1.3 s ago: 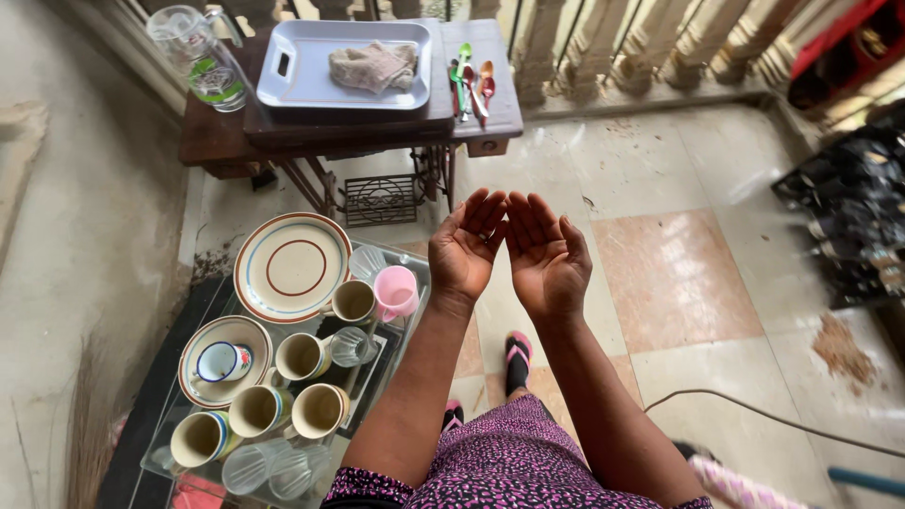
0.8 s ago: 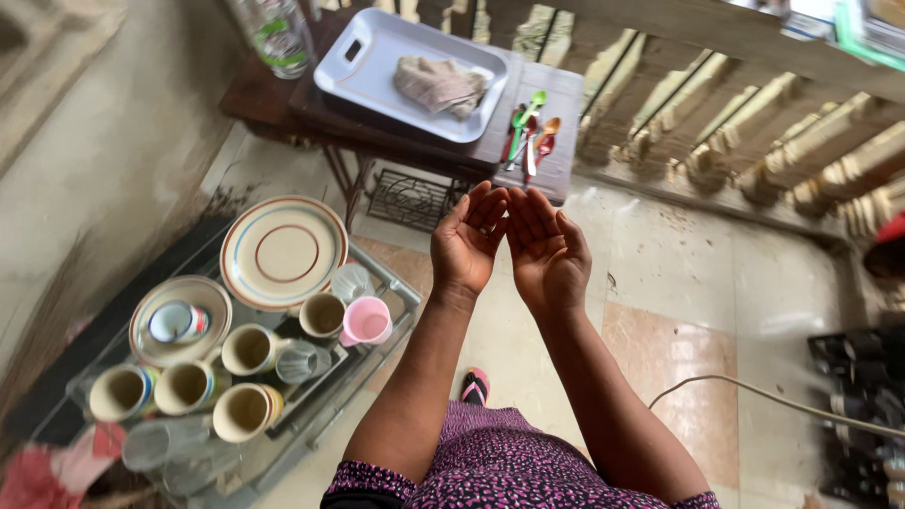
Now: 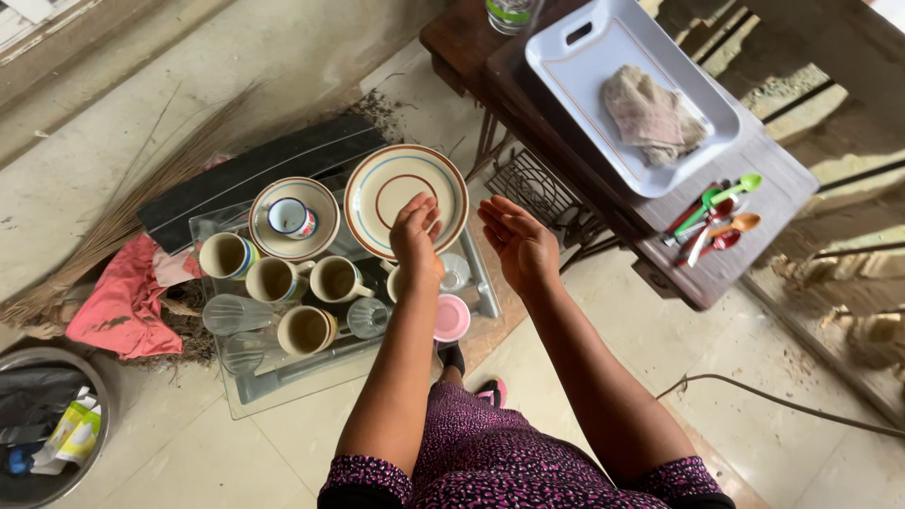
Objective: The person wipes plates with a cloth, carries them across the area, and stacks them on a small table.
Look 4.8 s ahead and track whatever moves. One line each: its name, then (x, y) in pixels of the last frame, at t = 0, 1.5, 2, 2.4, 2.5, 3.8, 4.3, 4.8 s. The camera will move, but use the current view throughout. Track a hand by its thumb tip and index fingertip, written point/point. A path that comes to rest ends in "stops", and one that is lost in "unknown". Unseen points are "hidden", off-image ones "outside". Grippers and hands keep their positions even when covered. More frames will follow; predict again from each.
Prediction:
cream plate with brown and blue rings: (406, 204) (410, 209) (406, 199) (427, 170) (441, 159) (571, 94) (589, 72) (564, 72)
beige wiping cloth: (652, 116) (652, 116) (652, 116) (652, 116) (652, 116) (643, 29) (588, 85) (653, 47)
left hand: (424, 210)/(427, 196) (365, 222)/(347, 224) (363, 223)/(361, 231) (362, 193)/(357, 183) (371, 176)/(370, 173) (519, 115)/(519, 114) (509, 92)/(529, 90) (496, 66)/(499, 102)
right hand: (511, 217)/(494, 198) (468, 207)/(479, 192) (453, 184)/(457, 165) (486, 161)/(485, 138) (505, 157)/(501, 133) (644, 69)/(667, 21) (583, 134)/(575, 108) (658, 54)/(629, 60)

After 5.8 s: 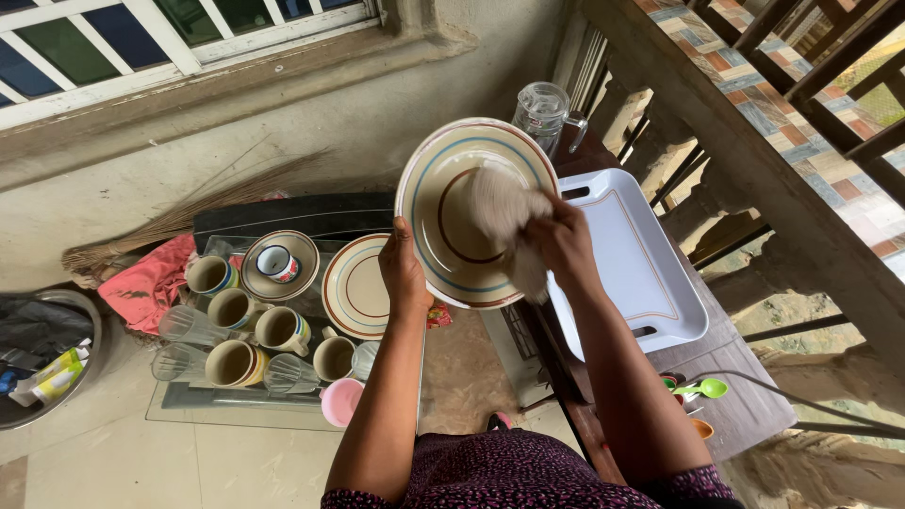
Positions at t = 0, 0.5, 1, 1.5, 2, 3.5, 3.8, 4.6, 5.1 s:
cream plate with brown and blue rings: (478, 213) (496, 233) (456, 204) (495, 209) (467, 213) (498, 219) (467, 209) (481, 215) (451, 248)
beige wiping cloth: (509, 219) (423, 201) (549, 177) (488, 176) (491, 279) (484, 198) (489, 283) (577, 208) (472, 268)
left hand: (396, 218)/(422, 209) (397, 229)/(427, 220) (382, 222)/(399, 212) (409, 216)/(428, 206) (400, 223)/(407, 212) (421, 227)/(435, 226) (382, 224)/(408, 219) (398, 236)/(420, 230) (436, 217)/(461, 222)
right hand: (527, 224)/(523, 194) (419, 248)/(403, 207) (535, 204)/(548, 175) (455, 199)/(458, 155) (477, 294)/(463, 290) (469, 228)/(470, 179) (492, 302)/(477, 292) (553, 237)/(574, 187) (492, 298)/(473, 259)

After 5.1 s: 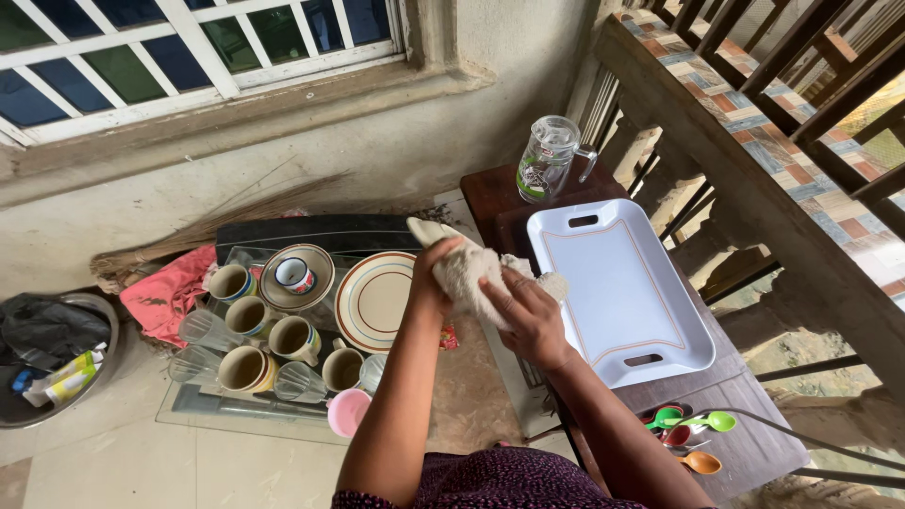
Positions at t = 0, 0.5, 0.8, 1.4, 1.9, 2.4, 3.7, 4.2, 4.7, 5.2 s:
cream plate with brown and blue rings: (464, 263) (486, 253) (495, 267) (491, 237) (514, 262) (527, 241) (507, 256) (514, 266) (429, 285) (239, 345)
beige wiping cloth: (484, 280) (477, 256) (513, 190) (494, 257) (584, 248) (622, 250) (526, 304) (622, 305) (628, 314) (628, 314)
left hand: (451, 233)/(474, 240) (426, 255)/(457, 242) (450, 259)/(473, 249) (449, 249)/(468, 232) (455, 264)/(480, 250) (462, 239)/(457, 237) (438, 266)/(468, 251) (434, 278)/(459, 257) (341, 314)/(366, 290) (107, 410)/(153, 373)
right hand: (501, 311)/(485, 272) (459, 287)/(449, 249) (519, 202)/(517, 178) (475, 284)/(488, 244) (583, 235)/(582, 236) (607, 256)/(608, 234) (527, 343)/(513, 329) (610, 275)/(619, 259) (511, 256)/(498, 242) (325, 286)/(315, 272)

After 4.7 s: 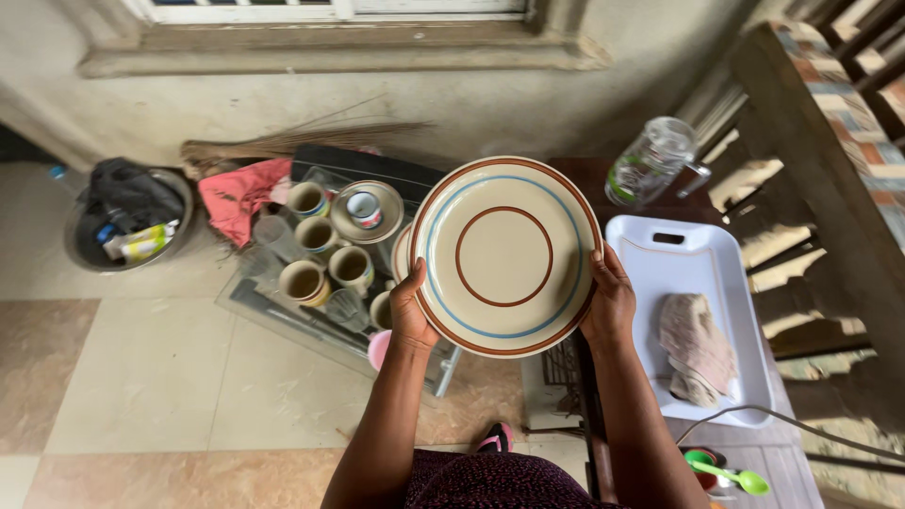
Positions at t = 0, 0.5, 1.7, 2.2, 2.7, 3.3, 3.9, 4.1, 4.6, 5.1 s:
cream plate with brown and blue rings: (505, 256) (316, 259) outside outside outside outside outside outside outside outside
left hand: (415, 259)/(440, 242) (194, 282)/(235, 262) outside outside outside outside outside outside outside outside
right hand: (598, 251)/(586, 233) (409, 227)/(401, 212) (2, 251)/outside outside outside outside outside outside outside outside

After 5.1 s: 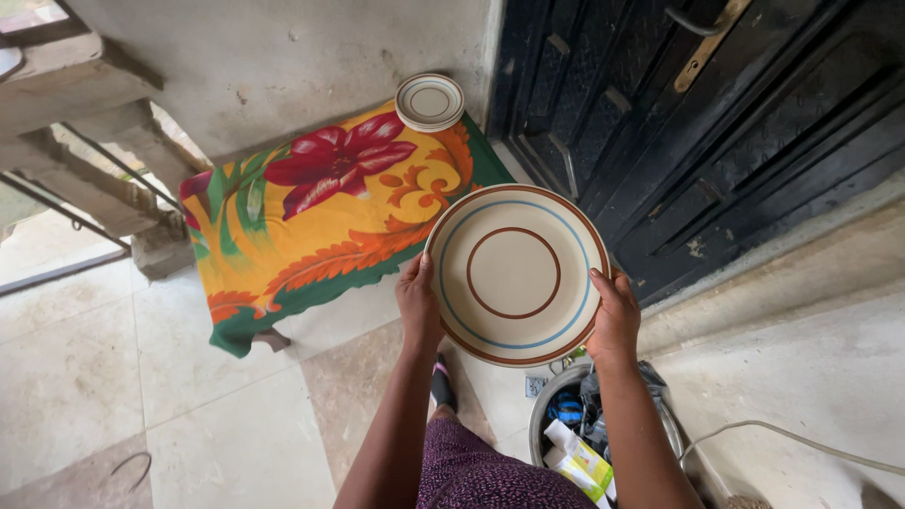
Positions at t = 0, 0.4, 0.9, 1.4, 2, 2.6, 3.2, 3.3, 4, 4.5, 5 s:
cream plate with brown and blue rings: (515, 273) (491, 188) (457, 118) (460, 98) (474, 64) (460, 80) (440, 88) (439, 92) (434, 106) stops
left hand: (424, 256)/(438, 249) (411, 168)/(425, 165) (385, 108)/(391, 106) (398, 93)/(403, 91) (422, 65)/(424, 66) (414, 91)/(414, 90) (401, 96)/(401, 94) (400, 99)/(400, 97) (396, 120)/(398, 117) stops
right hand: (598, 272)/(597, 262) (564, 185)/(565, 181) (517, 107)/(521, 103) (512, 83)/(517, 79) (518, 44)/(514, 42) (500, 63)/(495, 57) (478, 79)/(477, 77) (475, 84)/(472, 82) (465, 97)/(464, 95) stops

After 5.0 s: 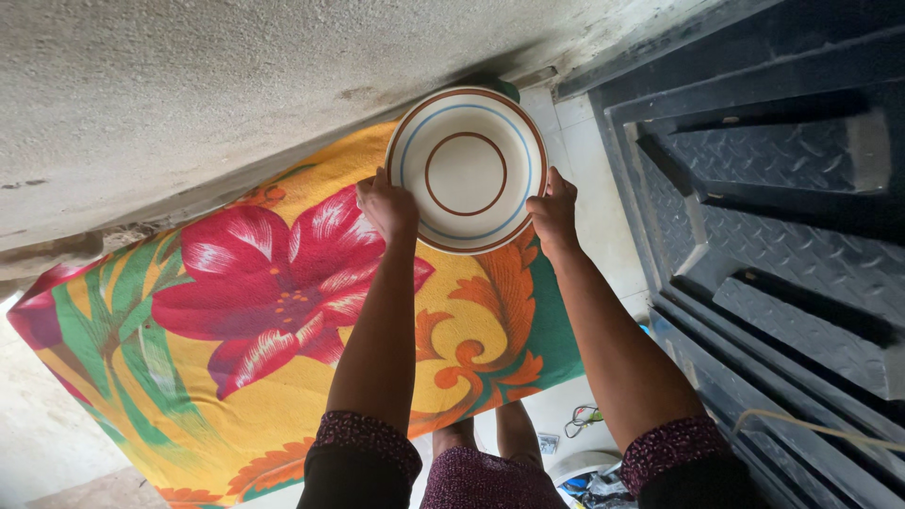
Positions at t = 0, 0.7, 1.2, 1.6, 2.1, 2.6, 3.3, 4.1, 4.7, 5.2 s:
left hand: (388, 190)/(382, 173) (513, 299)/(525, 273) (629, 398)/(694, 368) outside outside outside outside outside outside outside
right hand: (529, 202)/(532, 187) (582, 311)/(579, 265) (832, 468)/(780, 393) outside outside outside outside outside outside outside

